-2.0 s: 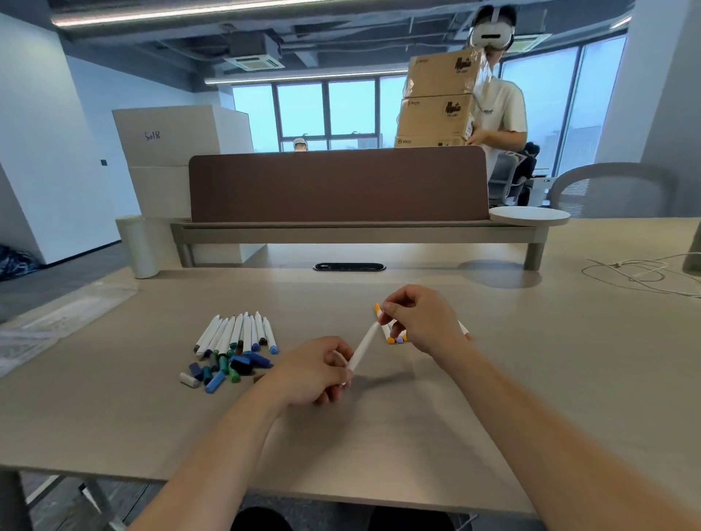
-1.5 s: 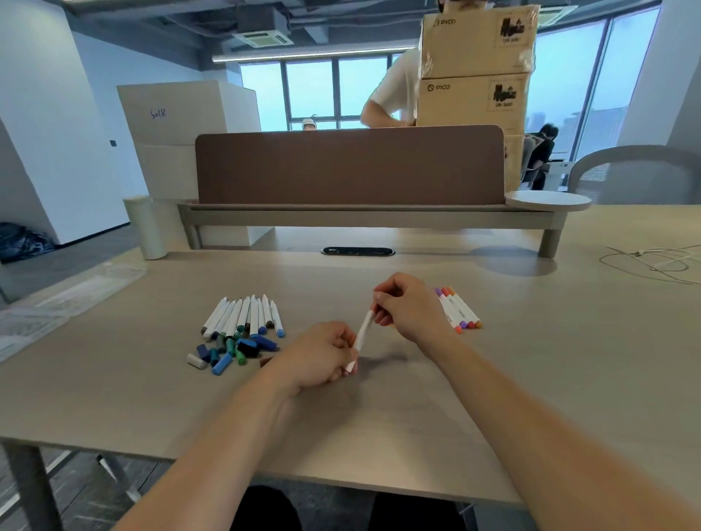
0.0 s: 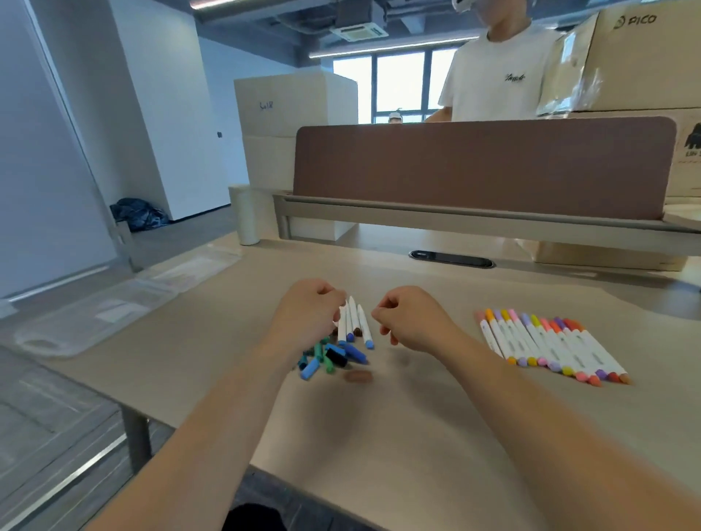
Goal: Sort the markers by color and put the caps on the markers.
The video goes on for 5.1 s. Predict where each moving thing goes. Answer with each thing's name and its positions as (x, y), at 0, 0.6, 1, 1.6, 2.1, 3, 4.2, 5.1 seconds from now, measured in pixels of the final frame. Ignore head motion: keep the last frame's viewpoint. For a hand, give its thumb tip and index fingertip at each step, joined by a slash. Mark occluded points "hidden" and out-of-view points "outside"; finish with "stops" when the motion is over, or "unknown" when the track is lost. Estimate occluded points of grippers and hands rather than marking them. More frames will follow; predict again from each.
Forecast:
white marker with light blue end: (365, 326) (369, 325) (369, 318) (364, 318) (349, 316) (331, 324) (337, 338) (381, 319)
light blue cap: (310, 369) (310, 369) (310, 369) (310, 369) (310, 370) (298, 298) (313, 302) (369, 295)
left hand: (340, 291)/(343, 305) (322, 295)/(321, 309) (319, 317)/(325, 325) (342, 347)/(338, 345) (314, 351)/(303, 356) (297, 297)/(300, 290) (311, 292)/(313, 294) (336, 283)/(344, 285)
right hand: (378, 309)/(376, 320) (374, 336)/(377, 333) (367, 323)/(371, 332) (364, 321)/(366, 326) (351, 322)/(350, 327) (326, 319)/(330, 328) (330, 331)/(333, 338) (380, 318)/(388, 322)

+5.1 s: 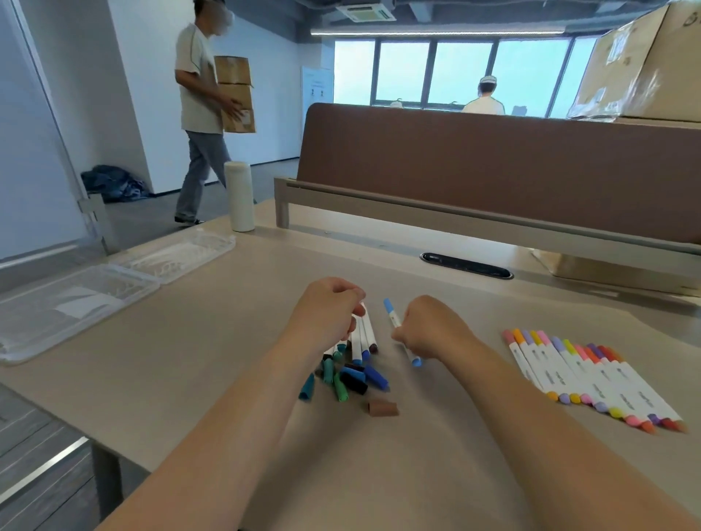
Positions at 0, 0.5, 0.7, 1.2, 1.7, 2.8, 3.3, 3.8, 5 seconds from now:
white marker with light blue end: (402, 334) (414, 356) stops
white marker with dark brown end: (369, 331) (369, 331) (372, 329) (374, 332) (399, 355) (381, 341) (394, 339) (408, 343) (426, 392)
dark brown cap: hidden hidden hidden hidden hidden hidden hidden (358, 333) (358, 309)
left hand: (356, 292)/(365, 294) (331, 286)/(344, 290) (320, 290)/(332, 295) (330, 308)/(338, 313) (345, 363)/(353, 364) (347, 367)/(353, 367) (352, 357)/(356, 355) (357, 335)/(349, 338) (346, 294)/(355, 289)
right hand: (399, 333)/(409, 338) (379, 319)/(380, 323) (380, 331)/(380, 332) (371, 330)/(377, 337) (392, 344)/(393, 350) (375, 328)/(376, 337) (384, 324)/(386, 333) (393, 324)/(393, 333) (389, 357)/(388, 368)

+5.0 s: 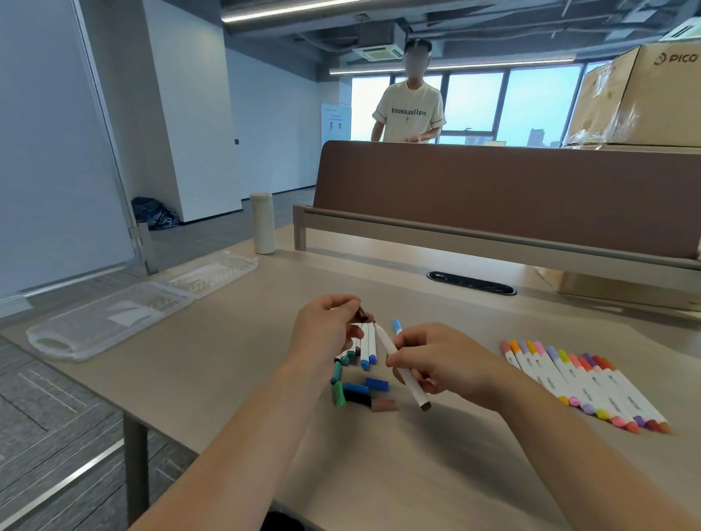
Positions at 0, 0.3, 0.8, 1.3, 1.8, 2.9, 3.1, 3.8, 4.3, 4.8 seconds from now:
white marker with dark brown end: (401, 365) (400, 366) (425, 346) (418, 340) (404, 346) (404, 346) (404, 346) (404, 346) hidden hidden
dark brown cap: (361, 315) (368, 318) (389, 314) (410, 325) hidden hidden (411, 327) stops
white marker with royal blue end: (371, 344) (371, 344) (371, 344) (371, 344) (371, 343) (419, 358) (415, 367) (411, 372) stops
royal blue cap: (377, 384) (377, 384) (377, 384) (377, 384) (377, 384) (385, 333) (376, 325) (373, 329) (366, 321) (379, 331)
left hand: (351, 303)/(360, 299) (359, 305)/(366, 303) (377, 312)/(385, 305) (367, 303)/(379, 306) (345, 305)/(357, 310) (382, 335)/(384, 336) (367, 325)/(376, 325) (363, 325)/(370, 325) (362, 309)/(369, 304) (373, 313)/(375, 315)
right hand: (387, 355)/(386, 364) (384, 358)/(380, 364) (403, 335)/(404, 351) (426, 338)/(432, 344) (381, 342)/(378, 343) (406, 348)/(404, 354) (398, 355)/(396, 358) (393, 359)/(392, 360) (387, 360)/(383, 366) (385, 349)/(387, 370)

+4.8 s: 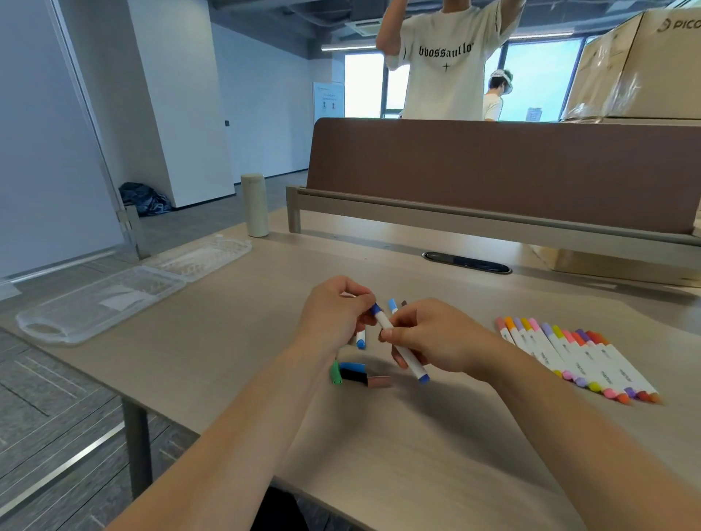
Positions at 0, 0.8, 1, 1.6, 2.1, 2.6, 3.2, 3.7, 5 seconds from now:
white marker with royal blue end: (402, 346) (382, 331) (393, 339) stops
white marker with sky blue end: (360, 337) (360, 337) (360, 327) (372, 329) (380, 332) (383, 339) (386, 344) (380, 340) (386, 340)
sky blue cap: (352, 367) (352, 367) (352, 367) (352, 367) (361, 365) (349, 311) (346, 307) (349, 312) hidden
left hand: (368, 293)/(370, 294) (335, 285)/(343, 291) (332, 287)/(342, 294) (340, 337)/(340, 346) (354, 357)/(355, 356) (341, 308)/(348, 307) (332, 301)/(346, 301) (336, 294)/(343, 300) (317, 291)/(331, 292)
right hand: (380, 327)/(382, 348) (390, 320)/(390, 323) (369, 315)/(371, 319) (370, 329)/(379, 340) (381, 329)/(385, 336) (369, 331)/(371, 333) (370, 336)/(367, 336) (362, 329)/(360, 333) (368, 312)/(365, 313)

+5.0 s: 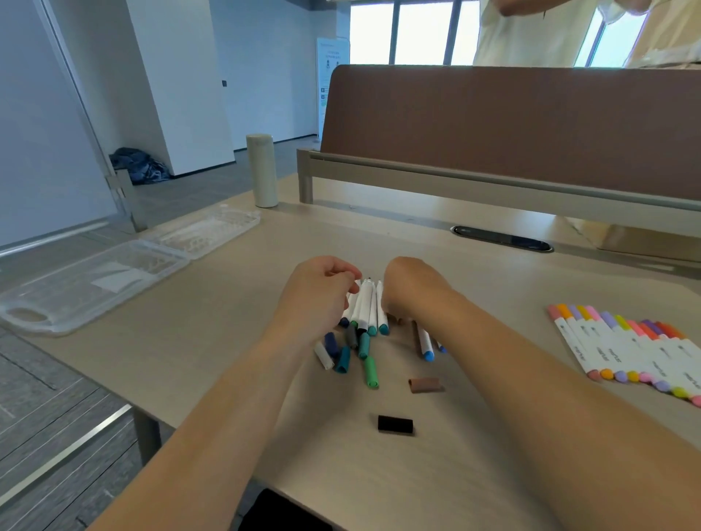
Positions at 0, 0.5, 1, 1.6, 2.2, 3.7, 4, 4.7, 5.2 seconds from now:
white marker with light brown end: (392, 307) (446, 307) (468, 337) (438, 370) (410, 339) (422, 346) stops
light brown cap: (426, 385) (426, 385) (418, 350) (407, 305) (387, 295) hidden hidden hidden hidden
white marker with dark teal end: (381, 309) hidden hidden hidden hidden (387, 303) (389, 309) (377, 355) (381, 353)
dark teal cap: (343, 359) (343, 359) (343, 359) (343, 359) (343, 359) (343, 359) (344, 354) (327, 278) (346, 288)
left hand: (345, 274)/(363, 275) (430, 364)/(419, 363) (425, 342)/(421, 349) (399, 287)/(405, 286) (381, 282)/(384, 283) (338, 310)/(341, 306) (351, 365)/(348, 339) (336, 290)/(333, 278) (346, 285)/(346, 277)
right hand: (401, 298)/(399, 299) (450, 311)/(452, 323) (473, 342)/(471, 345) (438, 373)/(433, 374) (396, 328)/(405, 341) (390, 304)/(392, 309) (389, 319)/(397, 325) (373, 346)/(377, 349) (370, 345)/(373, 348)

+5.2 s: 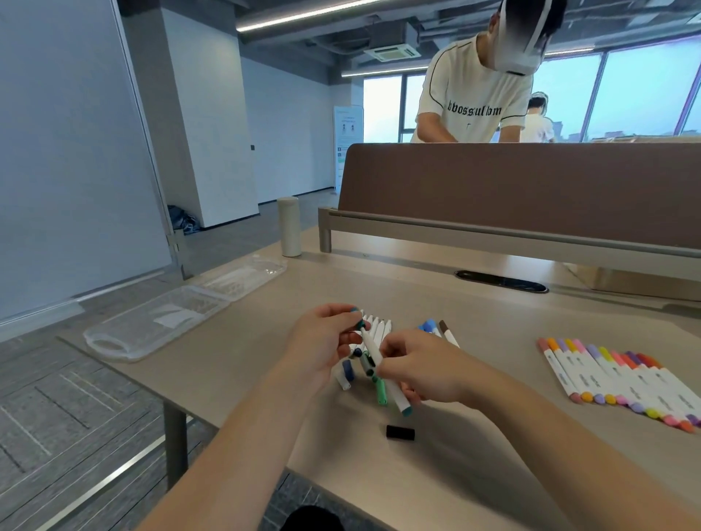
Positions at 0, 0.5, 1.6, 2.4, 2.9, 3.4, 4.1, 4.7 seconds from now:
white marker with dark teal end: (387, 372) (387, 361) (426, 376) (426, 376) (426, 376) (426, 376) (426, 376) hidden
dark teal cap: (359, 321) (369, 315) hidden hidden hidden (409, 331) hidden hidden
white marker with mint green end: hidden hidden (382, 343) (409, 343) (414, 347) (412, 361) (402, 353) (395, 344)
mint green cap: (375, 371) (375, 371) (375, 371) hidden hidden (376, 321) (376, 325) (388, 331)
left hand: (359, 318)/(359, 312) (370, 311)/(372, 306) (354, 315)/(362, 324) (388, 364)/(371, 325) (373, 310)/(380, 321) (366, 314)/(378, 316) (363, 315)/(371, 320) (351, 319)/(365, 313)
right hand: (378, 365)/(381, 368) (380, 353)/(385, 364) (396, 344)/(393, 343) (402, 346)/(411, 349) (409, 346)/(410, 349) (402, 356)/(398, 355) (394, 345)/(390, 354) (411, 350)/(409, 352)

